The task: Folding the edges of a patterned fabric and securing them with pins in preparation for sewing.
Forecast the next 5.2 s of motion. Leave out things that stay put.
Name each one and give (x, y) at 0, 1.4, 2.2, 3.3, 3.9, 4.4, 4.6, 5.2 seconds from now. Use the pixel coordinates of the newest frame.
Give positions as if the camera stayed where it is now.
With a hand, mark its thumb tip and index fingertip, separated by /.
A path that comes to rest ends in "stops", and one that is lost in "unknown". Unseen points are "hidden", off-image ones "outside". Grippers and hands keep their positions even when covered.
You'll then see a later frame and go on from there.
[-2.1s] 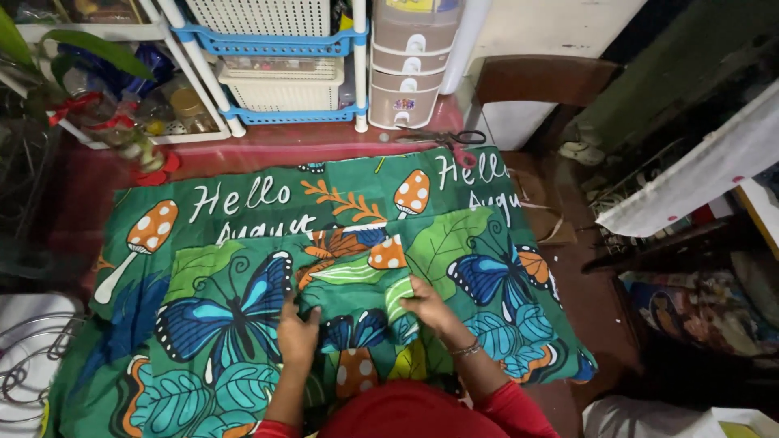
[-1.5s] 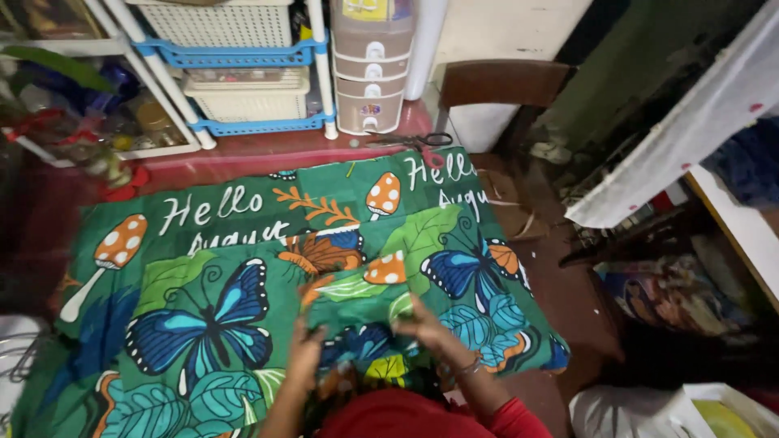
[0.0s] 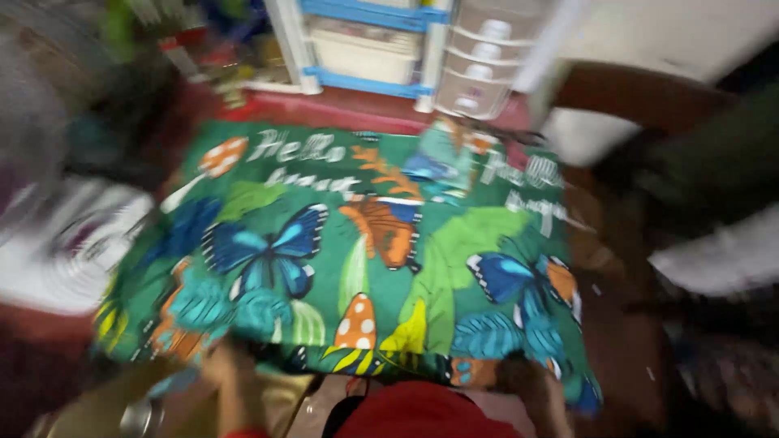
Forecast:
long fabric panel with blue butterflies: (380, 282) (370, 273) (353, 267) (343, 262) (323, 260) (329, 260) (347, 263) (367, 266)
left hand: (233, 331)/(231, 337) (391, 341)/(389, 315) (389, 330)/(404, 318) (328, 306)/(324, 299) (213, 323)/(183, 336) (225, 294)/(224, 297) (294, 288)/(299, 283) (397, 333)/(401, 323)
right hand: (501, 379)/(516, 373) (537, 342)/(541, 342) (434, 313)/(432, 292) (367, 324)/(375, 286) (333, 338)/(331, 301) (333, 345)/(327, 313) (368, 313)/(365, 286) (403, 280)/(408, 267)

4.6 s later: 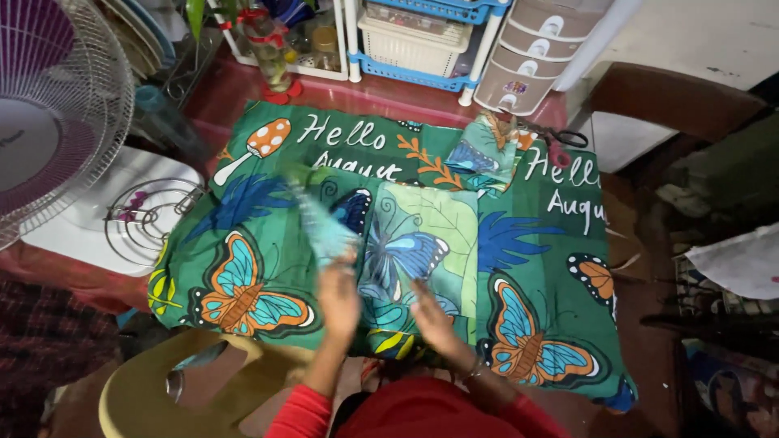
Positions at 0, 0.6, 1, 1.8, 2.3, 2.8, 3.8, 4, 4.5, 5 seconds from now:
long fabric panel with blue butterflies: (396, 253) (415, 257) stops
left hand: (343, 274)/(347, 269) (441, 325)/(444, 316) (421, 336)/(419, 297) (426, 337)/(427, 298) (423, 340)/(442, 311) (430, 342)/(444, 313) (407, 335)/(405, 296) (387, 332)/(384, 295) (384, 332)/(380, 294) (397, 335)/(401, 302)
right hand: (414, 304)/(410, 278) (454, 272)/(454, 262) (457, 303)/(473, 284) (453, 308)/(475, 279) (457, 283)/(465, 257) (460, 277)/(464, 255) (435, 332)/(432, 300) (453, 344)/(445, 326) (463, 335)/(453, 324) (462, 336)/(455, 326)

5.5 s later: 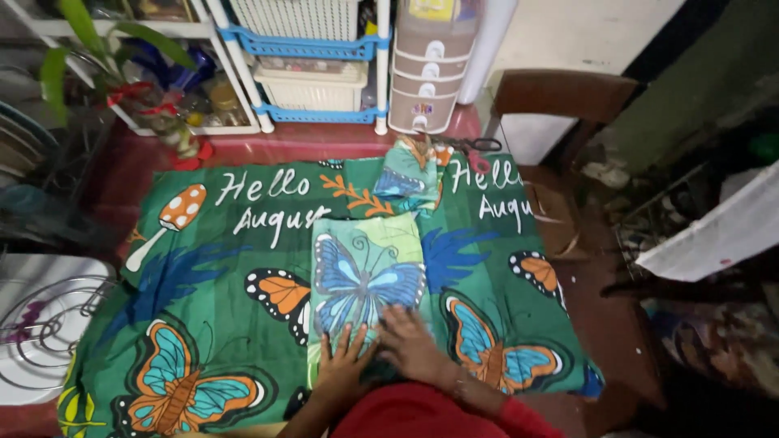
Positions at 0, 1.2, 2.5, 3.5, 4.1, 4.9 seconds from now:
left hand: (384, 382)/(378, 341) (405, 379)/(408, 350) (408, 346)/(399, 323) (401, 393)/(411, 373) (409, 381)/(403, 358) (405, 387)/(413, 371)
right hand: (380, 353)/(373, 324) (430, 359)/(440, 352) (405, 375)/(407, 368) (419, 367)/(430, 372) (408, 396)/(412, 395) outside/(490, 413)

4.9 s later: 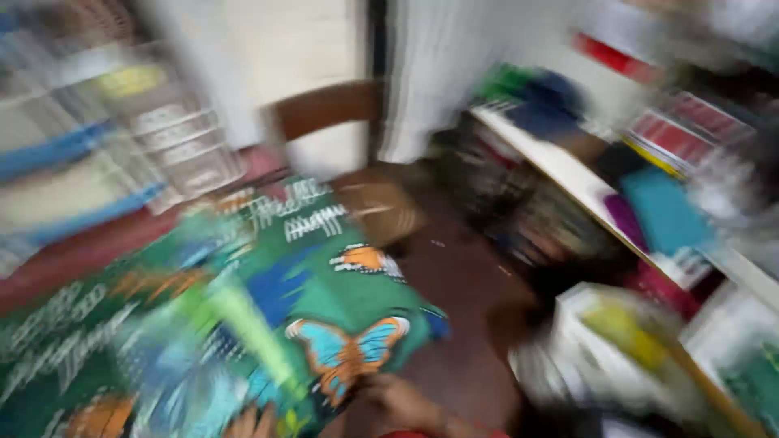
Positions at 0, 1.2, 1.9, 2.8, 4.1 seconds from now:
long fabric panel with blue butterflies: (207, 359) (191, 373) stops
large green "Hello August" fabric: (134, 335) (84, 417) (181, 326) (235, 320) (235, 320)
left hand: (264, 425)/(265, 407) outside outside outside outside
right hand: (369, 412)/(350, 397) (226, 420)/(217, 385) (255, 414)/(241, 377) (248, 418)/(230, 384) (228, 419)/(216, 379)

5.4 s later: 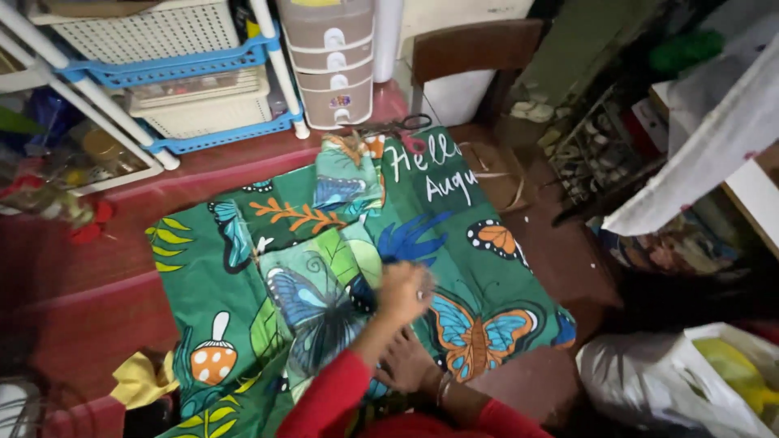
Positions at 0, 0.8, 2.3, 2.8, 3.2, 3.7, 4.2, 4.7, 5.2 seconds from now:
large green "Hello August" fabric: (383, 268) (267, 316) (257, 309) stops
small round pin container: (422, 293) (442, 288) stops
left hand: (426, 290)/(424, 270) (254, 367)/(219, 352) (408, 345)/(396, 337) (395, 344)/(390, 321) (388, 299)/(377, 278) (377, 265)/(382, 260) (372, 248)/(367, 246) (357, 239)/(358, 228) (355, 231)/(358, 216)
right hand: (369, 372)/(365, 339) (363, 371)/(358, 331) (407, 373)/(415, 374) (413, 377)/(407, 375) (412, 383)/(404, 378) (415, 378)/(413, 378) (413, 374)/(414, 374) stops

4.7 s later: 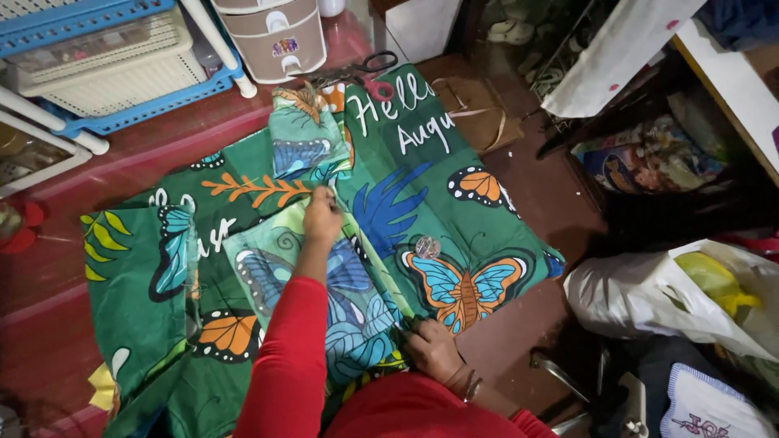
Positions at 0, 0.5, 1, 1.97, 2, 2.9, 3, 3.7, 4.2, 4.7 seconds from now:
right hand: (406, 337)/(405, 337) (411, 338)/(409, 337) (407, 328)/(416, 336) (411, 333)/(418, 330) (411, 332)/(419, 330) (405, 332)/(405, 323) (406, 333)/(406, 326) (403, 331)/(412, 333) (406, 330)/(412, 317) (409, 330)/(413, 320)

